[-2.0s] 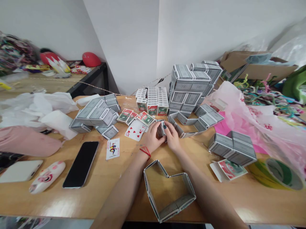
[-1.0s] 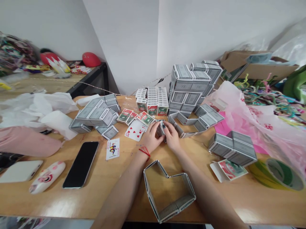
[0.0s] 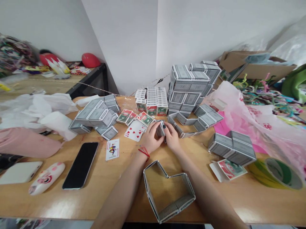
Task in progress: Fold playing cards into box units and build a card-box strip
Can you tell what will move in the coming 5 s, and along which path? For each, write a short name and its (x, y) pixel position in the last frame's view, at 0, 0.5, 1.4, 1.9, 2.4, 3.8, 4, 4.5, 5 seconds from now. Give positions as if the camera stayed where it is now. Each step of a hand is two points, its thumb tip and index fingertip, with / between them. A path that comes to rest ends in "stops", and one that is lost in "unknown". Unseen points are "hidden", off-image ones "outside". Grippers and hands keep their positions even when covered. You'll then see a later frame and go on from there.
left hand: (162, 136)/(161, 123) (163, 136)/(161, 123) (163, 135)/(160, 123) (162, 134)/(159, 123) (161, 134)/(160, 122) (162, 136)/(159, 125) (163, 135)/(160, 124) (156, 129)/(151, 121) (158, 127)/(159, 123)
right hand: (165, 128)/(162, 123) (165, 128)/(162, 124) (163, 129)/(163, 122) (162, 130)/(164, 121) (164, 129)/(168, 120) (161, 132)/(160, 126) (161, 132)/(161, 126) (163, 129)/(166, 124) (160, 133)/(165, 120)

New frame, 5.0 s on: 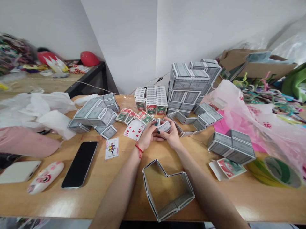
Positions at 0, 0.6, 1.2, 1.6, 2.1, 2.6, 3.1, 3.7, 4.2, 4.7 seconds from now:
left hand: (157, 126)/(159, 122) (157, 128)/(160, 127) (162, 132)/(162, 124) (164, 136)/(162, 127) (165, 138)/(164, 127) (165, 138)/(165, 128) (165, 138)/(164, 129) (164, 135)/(161, 124) (159, 133)/(158, 121) (160, 133)/(160, 122)
right hand: (160, 132)/(164, 119) (159, 132)/(168, 118) (165, 127)/(165, 119) (164, 129)/(164, 119) (164, 129)/(163, 120) (166, 129)/(163, 121) (165, 131)/(161, 122) (168, 126)/(163, 118) (164, 126)/(162, 122) (164, 126)/(163, 124)

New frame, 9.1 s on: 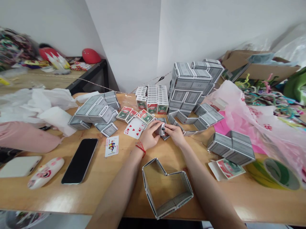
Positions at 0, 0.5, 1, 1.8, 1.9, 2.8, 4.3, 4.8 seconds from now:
left hand: (158, 135)/(163, 123) (158, 135)/(163, 123) (158, 134)/(163, 123) (158, 134)/(164, 123) (158, 135)/(164, 124) (159, 133)/(163, 122) (156, 125)/(158, 124) (158, 126)/(159, 127)
right hand: (163, 129)/(161, 125) (163, 128)/(160, 125) (162, 129)/(160, 129) (163, 128)/(163, 131) (163, 129)/(163, 131) (165, 127)/(161, 125) (161, 127)/(161, 133) (162, 126)/(162, 135)

